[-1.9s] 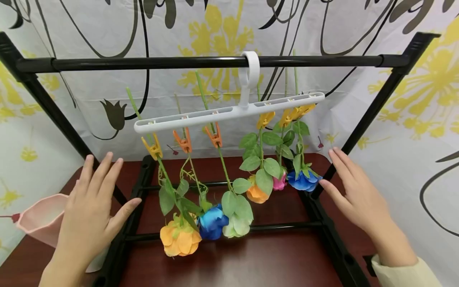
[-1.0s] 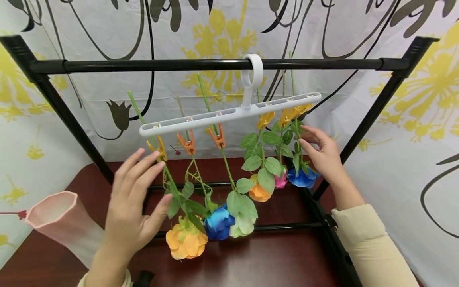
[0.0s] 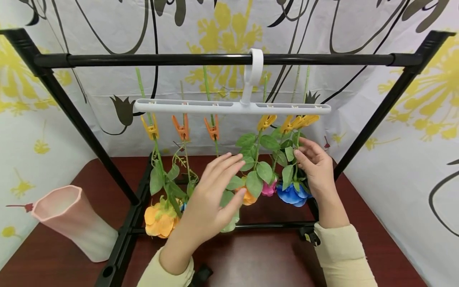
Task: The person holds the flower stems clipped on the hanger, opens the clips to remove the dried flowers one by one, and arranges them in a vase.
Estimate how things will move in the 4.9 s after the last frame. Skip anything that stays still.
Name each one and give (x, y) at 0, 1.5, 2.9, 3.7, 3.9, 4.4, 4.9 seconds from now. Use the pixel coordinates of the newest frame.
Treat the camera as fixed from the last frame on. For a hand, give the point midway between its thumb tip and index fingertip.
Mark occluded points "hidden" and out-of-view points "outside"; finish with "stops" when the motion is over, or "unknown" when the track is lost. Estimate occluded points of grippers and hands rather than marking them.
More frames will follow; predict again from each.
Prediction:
dark blue rose with long stem: (294, 174) (297, 195) (298, 191) (289, 193) (298, 185) (315, 176) (286, 186)
white clip hanger: (240, 108) (241, 108) (225, 109) (226, 107) (224, 108) (219, 108) (219, 108)
left hand: (250, 176) (322, 135) (328, 135) (331, 139) (331, 140) (302, 149) (266, 194)
right hand: (300, 144) (306, 151) (309, 153) (310, 156) (316, 155) (322, 156) (282, 179)

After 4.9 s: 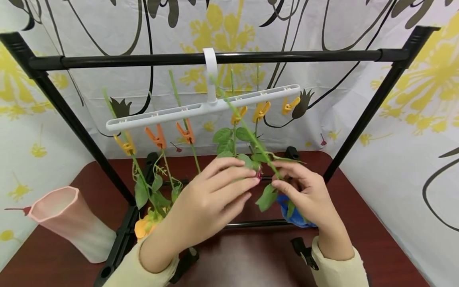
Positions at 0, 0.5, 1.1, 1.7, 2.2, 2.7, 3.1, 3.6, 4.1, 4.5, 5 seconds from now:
dark blue rose with long stem: (280, 182) (245, 195) (232, 197) (219, 180) (185, 151) (135, 131) (84, 128) (59, 137) (43, 142) (47, 153) (65, 166)
left hand: (258, 190) (246, 196) (231, 197) (199, 183) (159, 159) (118, 147) (86, 148) (68, 158) (57, 162) (63, 174) (61, 185)
right hand: (276, 175) (245, 196) (237, 194) (273, 136) (258, 126) (257, 132) (261, 132) (263, 135) (265, 136) stops

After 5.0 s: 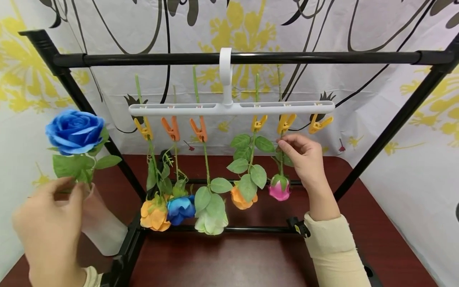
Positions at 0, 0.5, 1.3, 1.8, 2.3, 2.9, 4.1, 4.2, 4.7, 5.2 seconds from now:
pink rose with stem: (281, 165) (278, 169) (277, 175) (271, 192) (273, 194) (272, 194) (314, 161) (328, 159) (312, 163) (251, 174)
left hand: (80, 179) (146, 168) (271, 140) (293, 136) (293, 147) (293, 144) (295, 138) (294, 138) (277, 145) (236, 181)
right hand: (283, 143) (281, 147) (279, 153) (278, 155) (279, 158) (281, 158) (327, 152) (335, 154) (303, 160) (252, 180)

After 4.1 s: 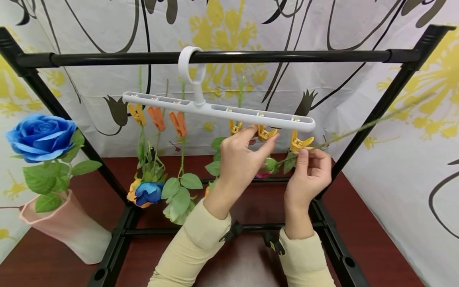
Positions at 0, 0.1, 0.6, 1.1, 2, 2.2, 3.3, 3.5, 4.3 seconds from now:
pink rose with stem: (290, 159) (304, 157) (284, 161) (229, 174) (219, 196) (218, 197) (202, 183) (184, 174) (85, 150)
orange rose with leafy stem: (216, 165) (216, 165) (216, 165) (216, 165) (216, 165) (216, 165) (216, 165) (216, 165) (237, 171)
left hand: (277, 136) (276, 136) (259, 144) (218, 181) (219, 198) (218, 198) (178, 181) (158, 177) (73, 165)
right hand: (308, 149) (315, 151) (284, 158) (235, 179) (222, 192) (221, 193) (240, 157) (238, 155) (246, 152)

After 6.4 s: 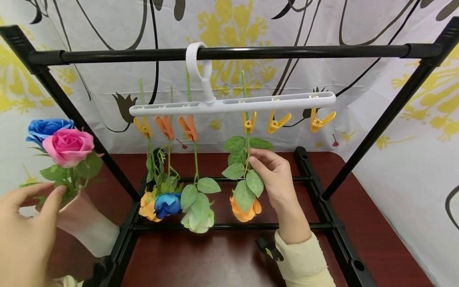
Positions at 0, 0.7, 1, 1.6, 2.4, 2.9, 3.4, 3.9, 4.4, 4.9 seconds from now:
orange rose with leafy stem: (246, 174) (248, 176) (247, 177) (247, 178) (252, 171) (260, 203) (262, 220) (243, 227) (237, 228) (235, 222)
left hand: (59, 185) (218, 159) (241, 135) (260, 130) (262, 132) (258, 138) (247, 201) (239, 221) (232, 227) (231, 224)
right hand: (253, 155) (255, 154) (254, 155) (253, 156) (264, 160) (264, 190) (262, 215) (241, 223) (231, 213) (224, 212)

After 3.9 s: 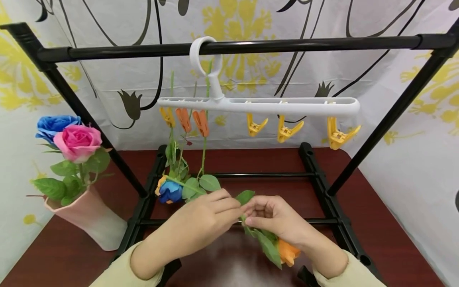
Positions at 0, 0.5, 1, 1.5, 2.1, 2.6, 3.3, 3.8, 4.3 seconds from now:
orange rose with leafy stem: (251, 222) (245, 224) (244, 218) (230, 207) (185, 190) (152, 156) (103, 125) (78, 133) (41, 142)
left hand: (246, 217) (238, 222) (237, 220) (214, 217) (167, 202) (136, 178) (92, 145) (79, 153) (59, 158)
right hand: (248, 218) (238, 209) (231, 208) (235, 169) (204, 146) (210, 144) (213, 144) (215, 143) (216, 142)

